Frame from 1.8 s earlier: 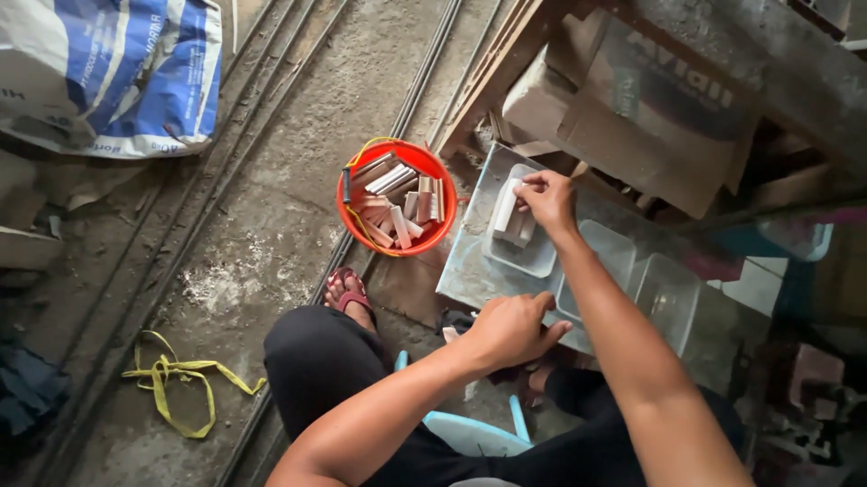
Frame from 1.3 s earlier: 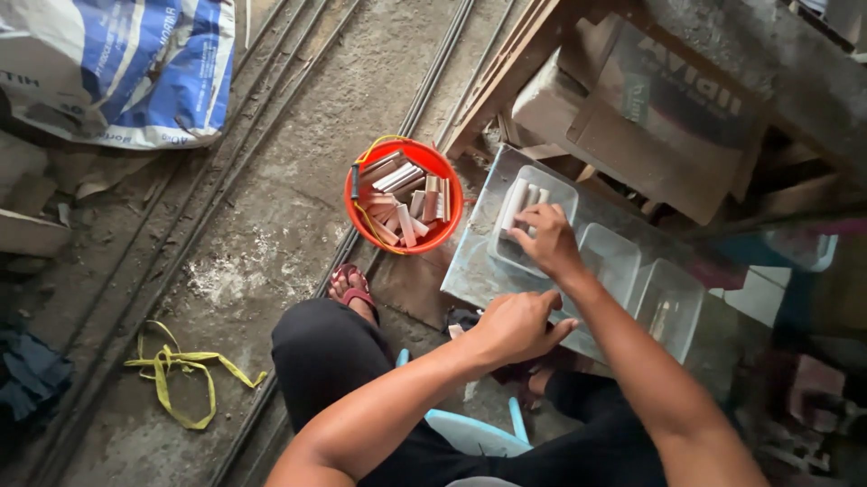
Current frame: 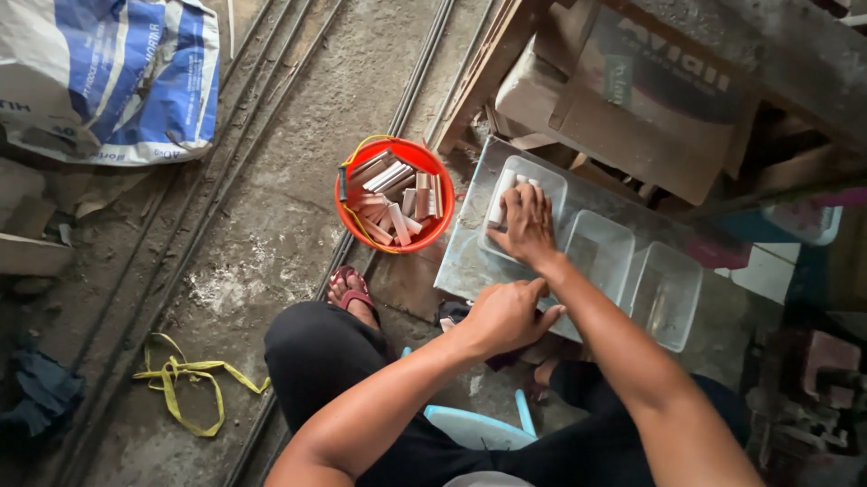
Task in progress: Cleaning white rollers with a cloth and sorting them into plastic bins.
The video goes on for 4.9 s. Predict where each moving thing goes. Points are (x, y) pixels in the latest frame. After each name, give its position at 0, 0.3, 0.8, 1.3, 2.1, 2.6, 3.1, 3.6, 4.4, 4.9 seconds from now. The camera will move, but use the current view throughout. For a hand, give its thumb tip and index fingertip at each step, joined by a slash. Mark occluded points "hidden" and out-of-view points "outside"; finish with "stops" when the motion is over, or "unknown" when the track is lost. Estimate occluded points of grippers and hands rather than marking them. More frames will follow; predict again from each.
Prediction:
dark maroon cloth: (496, 349) (499, 344) (525, 317) (495, 359) (526, 323) (584, 264) (561, 258) (555, 267) (571, 256) (567, 275)
white roller: (398, 223) (398, 223) (398, 223) (391, 214) (432, 179) (538, 281) (522, 274) (524, 275) (531, 277) (533, 265)
left hand: (558, 311)/(541, 296) (549, 293)/(538, 278) (528, 251)/(511, 231) (399, 229)/(388, 223) (444, 179)/(428, 169) (542, 271)/(557, 253) (493, 236)/(542, 239) (493, 232)/(553, 238) (491, 237)/(558, 247) (535, 248)/(542, 230)
right hand: (490, 233)/(506, 208) (496, 230)/(522, 207) (522, 324)/(529, 283) (504, 369)/(487, 350) (522, 333)/(516, 297) (580, 251)/(594, 230) (549, 267)/(569, 233) (542, 273)/(560, 258) (562, 264)/(578, 236) (569, 265)/(583, 246)

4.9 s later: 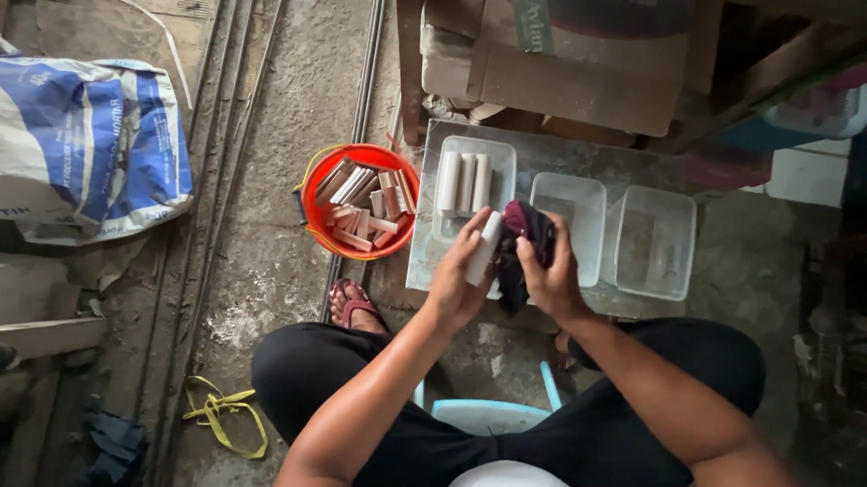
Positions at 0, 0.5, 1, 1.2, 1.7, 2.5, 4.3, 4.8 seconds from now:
dark maroon cloth: (523, 249) (515, 255) (494, 297) (500, 264) (481, 306) (460, 327) (469, 327) (471, 324)
white roller: (484, 248) (483, 250) (461, 242) (480, 250) (518, 261) (485, 182) (465, 178) (465, 178)
left hand: (476, 230)/(488, 208) (479, 236)/(497, 229) (452, 222)/(480, 209) (470, 237)/(491, 224) (527, 275)/(516, 237) (508, 280)/(498, 284) (517, 291)/(505, 286) (516, 288)/(507, 282)
right hand: (521, 239)/(535, 214) (511, 248)/(525, 221) (486, 317)/(482, 278) (493, 271)/(497, 248) (521, 254)/(529, 227) (488, 171)/(491, 149) (604, 344)/(617, 300) unknown

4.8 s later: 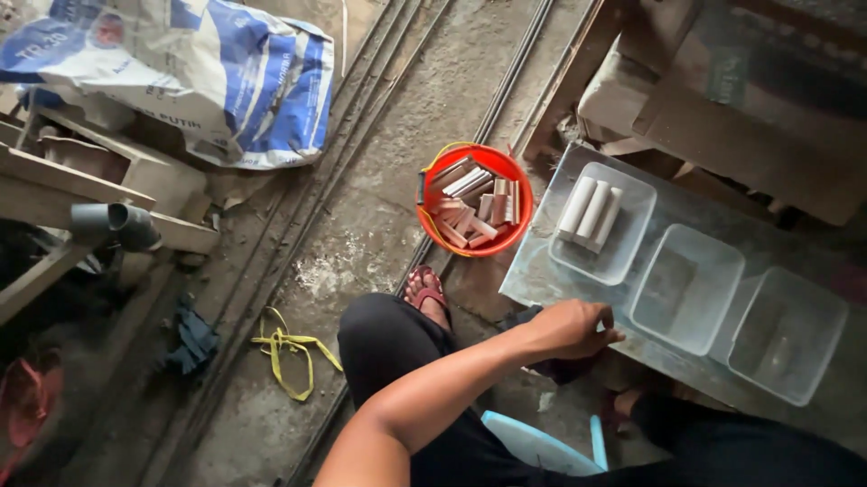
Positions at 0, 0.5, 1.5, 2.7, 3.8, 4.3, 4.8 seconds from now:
dark maroon cloth: (555, 352) (555, 325) (591, 355) (619, 327) (602, 279) (582, 333) (580, 335)
white roller: hidden hidden hidden (518, 214) (588, 318) (581, 291) (582, 291)
left hand: (617, 334)/(605, 325) (601, 290)/(591, 279) (447, 197)/(445, 195) (523, 196)/(508, 172) (573, 257)/(604, 258) (527, 250)/(598, 252) (530, 246)/(603, 250)

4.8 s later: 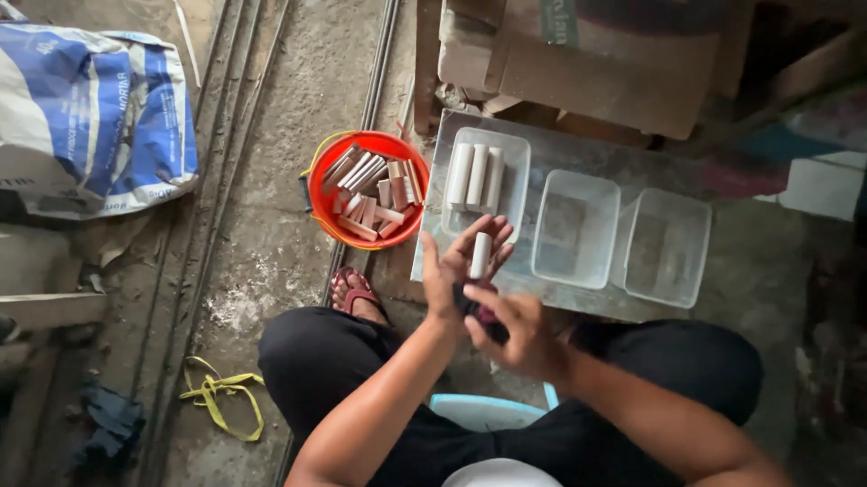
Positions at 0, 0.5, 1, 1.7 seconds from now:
dark maroon cloth: (482, 308) (485, 301) (513, 324) (537, 301)
white roller: (480, 262) (484, 265) (492, 248) (550, 196)
left hand: (418, 232)/(489, 217) (434, 232)/(493, 222) (497, 245)/(496, 206) (527, 308)/(521, 295)
right hand: (469, 323)/(466, 290) (472, 312)/(469, 284) (493, 279)/(489, 277) (546, 212)/(549, 215)

